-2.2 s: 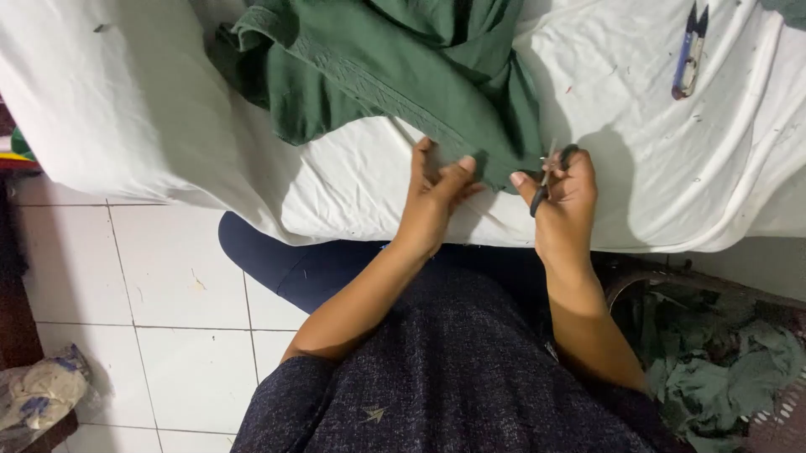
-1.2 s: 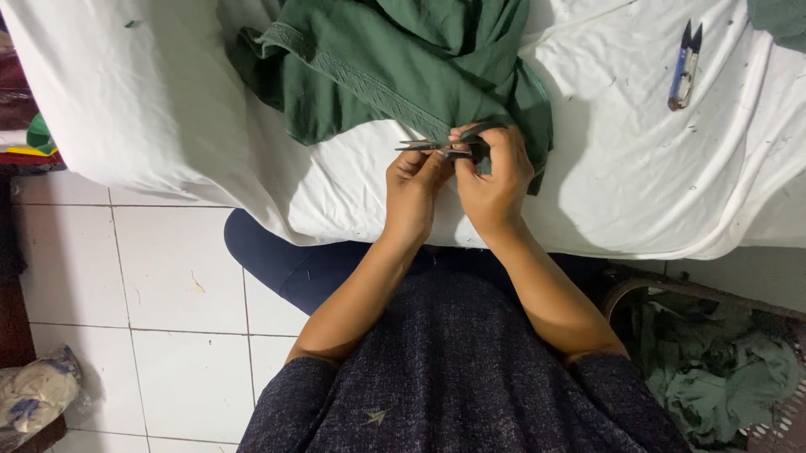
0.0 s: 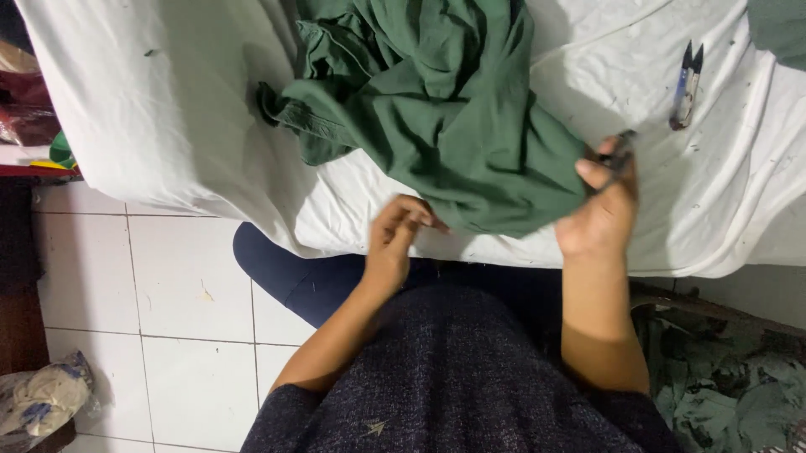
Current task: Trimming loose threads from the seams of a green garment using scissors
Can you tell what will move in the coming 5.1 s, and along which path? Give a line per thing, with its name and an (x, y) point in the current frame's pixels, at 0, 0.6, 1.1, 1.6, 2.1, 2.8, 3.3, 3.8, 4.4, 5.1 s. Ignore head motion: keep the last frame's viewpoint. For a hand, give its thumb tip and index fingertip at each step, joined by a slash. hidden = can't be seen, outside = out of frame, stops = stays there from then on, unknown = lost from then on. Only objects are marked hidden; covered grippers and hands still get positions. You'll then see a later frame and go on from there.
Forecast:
green shirt: (435, 113) (457, 145) (448, 124) (444, 103) (449, 91) (458, 71) (456, 69) (466, 67) stops
black-handled scissors: (612, 164) (679, 161) (547, 7) (593, 91) (587, 94) (578, 98) (513, 38) (560, 214) outside (599, 85)
left hand: (418, 217)/(434, 214) (407, 215)/(406, 186) (404, 10)/(391, 2) (364, 65)/(339, 37) unknown
right hand: (574, 158)/(604, 148) (621, 179)/(675, 149) (512, 22)/(551, 10) (579, 58)/(566, 52) unknown

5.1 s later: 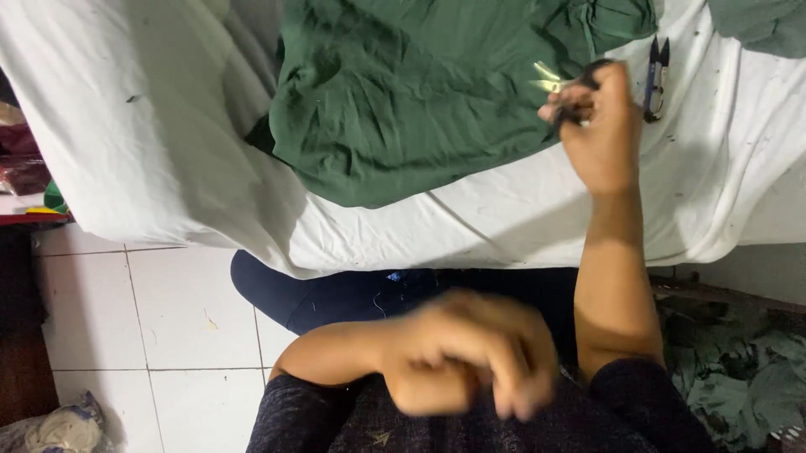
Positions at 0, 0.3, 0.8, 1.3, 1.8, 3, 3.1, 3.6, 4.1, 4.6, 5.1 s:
green shirt: (435, 88) (435, 88) (434, 86) (439, 88) (437, 87) (434, 83) (431, 85) (418, 97) (439, 143) stops
black-handled scissors: (567, 91) (588, 106) (570, 111) (582, 167) (614, 139) (593, 64) (570, 52) (656, 69) (578, 104) (580, 88) (521, 27)
left hand: (481, 374)/(504, 408) (398, 177)/(409, 153) (349, 131)/(334, 99) (345, 131)/(336, 103) (337, 127)/(328, 98) (313, 96)/(296, 87) (315, 105)/(304, 100) (273, 132)/(236, 148) (319, 179)/(318, 175) (322, 174)/(312, 161) (369, 155)/(349, 128)
right hand: (551, 109)/(584, 88) (566, 118)/(594, 107) (549, 118)/(582, 95) (539, 184)/(569, 160) (566, 144)/(595, 140) (561, 73)/(595, 61) (544, 85)/(583, 58) (594, 66)/(653, 48) (543, 126)/(591, 108) (566, 101)/(601, 78) (512, 41)/(528, 19)

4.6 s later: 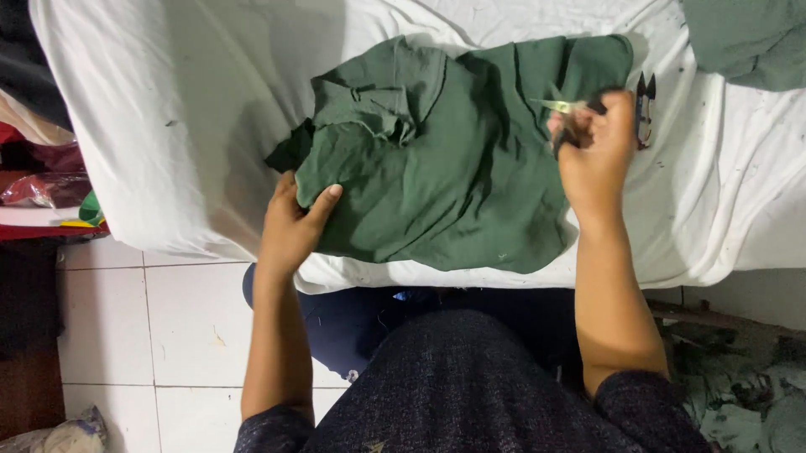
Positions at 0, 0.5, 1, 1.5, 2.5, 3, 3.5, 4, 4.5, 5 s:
black-handled scissors: (570, 115) (518, 62) (555, 92) (525, 59) (432, 106) (508, 120) (569, 162) (567, 160) (558, 152) (430, 171)
left hand: (333, 189)/(325, 178) (377, 173)/(360, 148) (362, 167)/(351, 161) (359, 172)/(350, 164) (374, 170)/(376, 165) (351, 186)/(342, 173) (288, 186)/(284, 183) (340, 162)/(332, 132) (344, 223)/(340, 221) (328, 195)/(311, 180)
right hand: (558, 126)/(589, 106) (510, 73)/(523, 54) (530, 97)/(555, 88) (521, 77)/(532, 52) (412, 113)/(438, 106) (473, 130)/(496, 123) (537, 152)/(563, 150) (537, 160)/(561, 157) (536, 154)/(558, 152) (399, 187)/(420, 144)

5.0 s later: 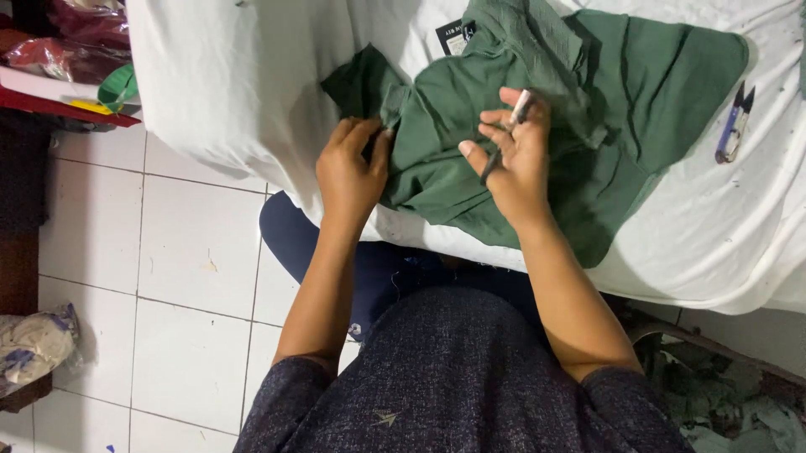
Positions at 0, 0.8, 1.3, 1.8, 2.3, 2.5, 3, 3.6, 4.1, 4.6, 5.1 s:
green shirt: (542, 132) (536, 122) (530, 125) (520, 121) (520, 123) (532, 117) (517, 132) (521, 131) (503, 133) (504, 110) (495, 118)
black-handled scissors: (509, 132) (484, 123) (483, 111) (536, 182) (599, 173) (586, 152) (679, 137) (643, 144) (584, 43) (595, 117) (619, 67)
left hand: (388, 134)/(374, 113) (371, 129)/(340, 112) (337, 127)/(326, 111) (410, 151)/(386, 122) (313, 116)/(309, 110) (414, 121)/(404, 86) (374, 118)/(376, 86) (506, 97)/(504, 57) (460, 44)/(452, 44) (400, 31)/(395, 27) (443, 152)/(455, 136)
right hand: (469, 143)/(508, 100) (453, 131)/(479, 101) (450, 135)/(469, 110) (492, 197)/(516, 151) (560, 157)/(603, 143) (553, 153)/(603, 135) (639, 138)/(703, 134) (635, 158)/(679, 133) (580, 73)/(612, 38) (611, 125)/(624, 104) (577, 87)/(644, 66)

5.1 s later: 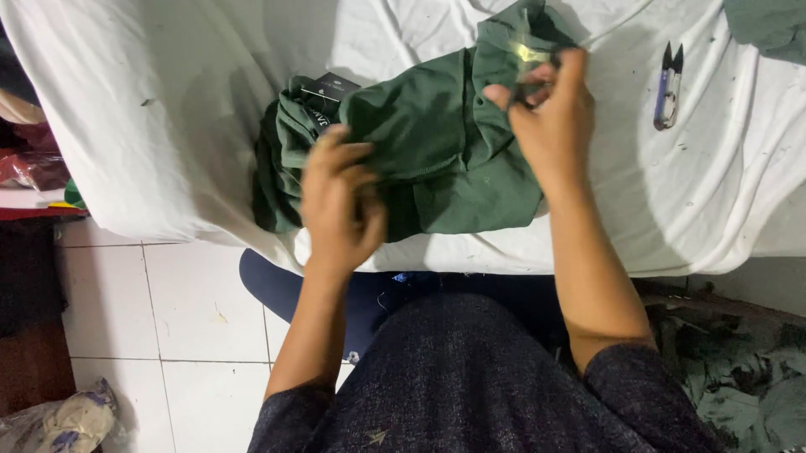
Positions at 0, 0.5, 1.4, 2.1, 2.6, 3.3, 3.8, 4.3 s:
green shirt: (416, 145) (434, 148) (424, 169) (413, 173) (400, 177) (406, 171) (411, 168) (383, 170)
black-handled scissors: (529, 65) (614, 195) (640, 172) (576, 164) (500, 201) (468, 204) (451, 202) (546, 235)
left hand: (368, 192)/(371, 178) (416, 198)/(413, 184) (428, 252)/(416, 243) (320, 167)/(271, 138) (329, 182)/(297, 152) (412, 210)/(375, 150) (416, 214)/(383, 156) (442, 222)/(428, 146)
right hand: (495, 92)/(552, 59) (569, 189)/(611, 184) (591, 168)/(647, 132) (554, 166)/(575, 155) (456, 201)/(479, 178) (427, 208)/(453, 189) (428, 193)/(452, 189) (507, 257)/(532, 227)

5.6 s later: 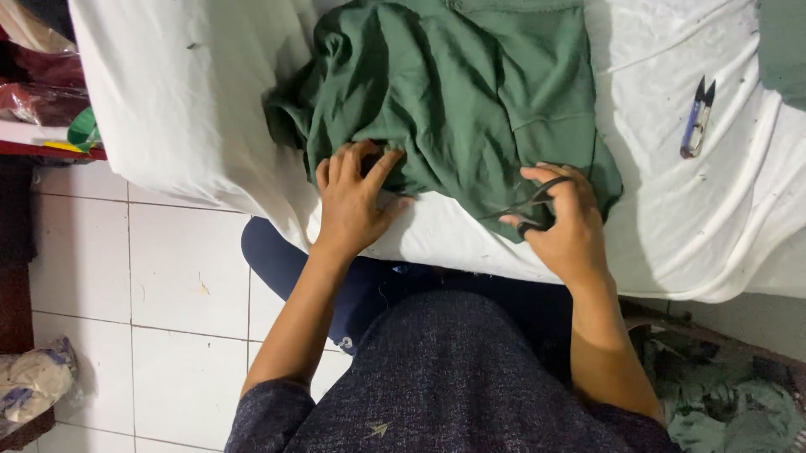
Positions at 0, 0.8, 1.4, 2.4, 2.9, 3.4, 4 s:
green shirt: (453, 107) (457, 122) (459, 135) (463, 128) (468, 119) (466, 122) (465, 142)
black-handled scissors: (529, 208) (556, 262) (643, 108) (566, 145) (587, 89) (537, 226) (620, 246)
left hand: (409, 196)/(396, 147) (381, 178)/(386, 184) (301, 143)/(297, 138) (365, 205)/(372, 159) (406, 192)/(405, 152) (409, 232)/(418, 225) (440, 279)/(425, 203)
right hand: (502, 214)/(531, 173) (514, 266)/(543, 240) (600, 110)/(676, 101) (545, 147)/(572, 131) (567, 111)/(593, 91) (486, 236)/(536, 196) (602, 224)/(601, 224)

